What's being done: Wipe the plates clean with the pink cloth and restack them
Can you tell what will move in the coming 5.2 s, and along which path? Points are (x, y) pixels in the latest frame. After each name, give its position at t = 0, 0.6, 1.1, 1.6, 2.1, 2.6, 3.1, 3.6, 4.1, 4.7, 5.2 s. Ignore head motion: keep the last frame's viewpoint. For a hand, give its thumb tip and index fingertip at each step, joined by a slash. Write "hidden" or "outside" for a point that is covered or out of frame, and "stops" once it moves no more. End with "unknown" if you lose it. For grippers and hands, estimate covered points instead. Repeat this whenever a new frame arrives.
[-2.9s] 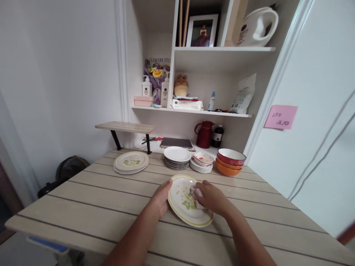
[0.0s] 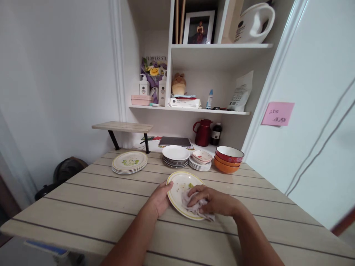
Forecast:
yellow-rimmed floral plate: (188, 195) (189, 195) (188, 190) (185, 189) (188, 190) (186, 189) (187, 190) (185, 189) (189, 194) (180, 185) (188, 193)
pale pink cloth: (196, 207) (185, 177) (186, 210) (198, 182) (171, 183) (190, 180) (174, 195) (192, 183) (175, 184) (186, 186) (179, 180)
left hand: (176, 182)/(180, 180) (177, 181)/(180, 177) (171, 176)/(181, 178) (172, 180)/(171, 176) (173, 178)/(174, 176) (174, 180)/(174, 177) (169, 176)/(177, 176) (169, 177)/(172, 174) (172, 177)/(178, 175) (165, 177)/(168, 173) (172, 177)/(178, 175)
right hand: (201, 212)/(189, 208) (184, 180)/(183, 170) (189, 220)/(175, 206) (199, 184)/(196, 175) (173, 192)/(170, 176) (190, 181)/(188, 172) (173, 200)/(168, 182) (190, 188)/(190, 176) (176, 188)/(172, 173) (184, 194)/(183, 179) (178, 185)/(176, 171)

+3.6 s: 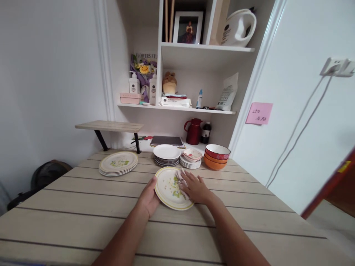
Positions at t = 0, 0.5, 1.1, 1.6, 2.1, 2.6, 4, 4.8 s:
pale pink cloth: (182, 182) (166, 184) (176, 185) (169, 180) (176, 182) (164, 188) (165, 181) (159, 197)
right hand: (181, 187)/(180, 175) (166, 188)/(163, 173) (175, 193)/(174, 178) (168, 185)/(167, 171) (175, 192)/(174, 177) (163, 191)/(160, 176) (164, 186)/(163, 172) (158, 201)/(154, 183)

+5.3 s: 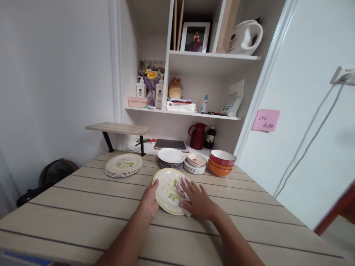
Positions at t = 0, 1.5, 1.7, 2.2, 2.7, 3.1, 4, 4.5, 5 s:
yellow-rimmed floral plate: (174, 191) (179, 198) (176, 192) (172, 190) (174, 192) (177, 195) (186, 190) (183, 182) (189, 197)
pale pink cloth: (183, 194) (174, 182) (182, 185) (162, 204) (189, 181) (193, 183) (202, 177) (210, 166) (189, 170)
left hand: (161, 180)/(163, 177) (165, 178)/(172, 176) (162, 178)/(167, 176) (159, 178)/(166, 179) (161, 179)/(165, 175) (160, 176)/(168, 174) (169, 202)/(186, 189) (182, 191)/(181, 184) (183, 198)/(187, 192)
right hand: (180, 204)/(180, 184) (173, 188)/(173, 174) (179, 190)/(181, 175) (161, 210)/(157, 190) (186, 185)/(190, 166) (188, 186)/(188, 175) (203, 172)/(198, 173) (215, 167)/(214, 161) (193, 176)/(187, 169)

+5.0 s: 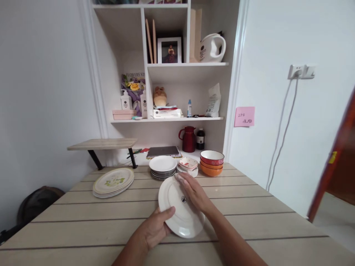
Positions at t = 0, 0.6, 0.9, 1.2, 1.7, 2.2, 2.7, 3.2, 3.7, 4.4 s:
yellow-rimmed floral plate: (182, 206) (181, 208) (180, 208) (175, 202) (157, 196) (166, 199) (167, 201) (167, 200) (175, 192) (178, 197)
pale pink cloth: (180, 177) (166, 186) (177, 187) (182, 189) (169, 201) (156, 196) (175, 199) (173, 192) (187, 188) (198, 205)
left hand: (176, 208)/(180, 201) (177, 210)/(181, 202) (173, 203)/(177, 197) (168, 198)/(172, 195) (153, 194)/(154, 190) (147, 192)/(162, 189) (149, 193)/(164, 189) (160, 193)/(164, 190) (172, 210)/(176, 197) (163, 209)/(165, 187)
right hand: (184, 183)/(177, 176) (170, 194)/(162, 188) (179, 182)/(172, 181) (181, 185)/(176, 183) (174, 202)/(167, 193) (158, 203)/(150, 198) (175, 198)/(170, 199) (173, 190)/(167, 186) (185, 179)/(185, 176) (189, 194)/(185, 183)

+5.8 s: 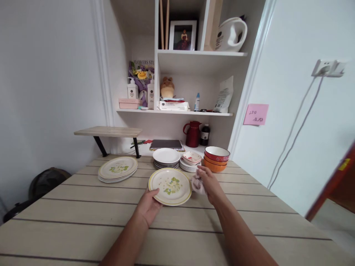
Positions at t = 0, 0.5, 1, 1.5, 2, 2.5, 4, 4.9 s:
yellow-rimmed floral plate: (170, 186) (174, 191) (176, 196) (176, 193) (179, 197) (178, 197) (179, 199) (177, 195)
pale pink cloth: (197, 184) (174, 187) (178, 200) (180, 182) (167, 196) (185, 193) (184, 182) (185, 183)
left hand: (162, 190)/(159, 179) (165, 193)/(162, 178) (164, 200)/(164, 180) (165, 199)/(164, 179) (164, 183)/(168, 181) (164, 185)/(166, 181) (170, 196)/(167, 182) (161, 180)/(167, 179)
right hand: (198, 169)/(197, 167) (179, 193)/(176, 171) (182, 206)/(171, 190) (183, 182)/(176, 177) (171, 200)/(162, 191) (188, 197)/(181, 192) (187, 182)/(182, 176) (186, 184)/(182, 179)

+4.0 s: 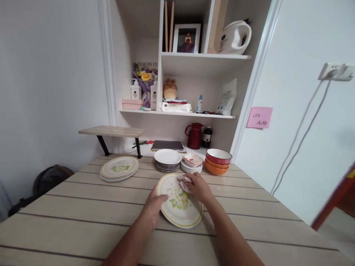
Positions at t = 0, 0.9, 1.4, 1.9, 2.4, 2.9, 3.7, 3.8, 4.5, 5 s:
pale pink cloth: (185, 183) (186, 185) (167, 186) (184, 197) (174, 186) (177, 198) (188, 212) (182, 213) (188, 188) (168, 195)
left hand: (171, 197)/(168, 183) (162, 181)/(168, 180) (159, 181)/(170, 181) (159, 182)/(169, 183) (160, 182)/(167, 182) (161, 183)/(169, 183) (164, 185)/(168, 183) (162, 184)/(168, 183) (165, 184)/(169, 184) (162, 182)/(171, 183)
right hand: (188, 184)/(183, 178) (187, 186)/(183, 181) (170, 189)/(164, 181) (189, 201)/(182, 197) (176, 187)/(169, 182) (179, 202)/(170, 197) (190, 212)/(181, 209) (184, 214)/(174, 211) (189, 188)/(188, 186) (170, 196)/(162, 191)

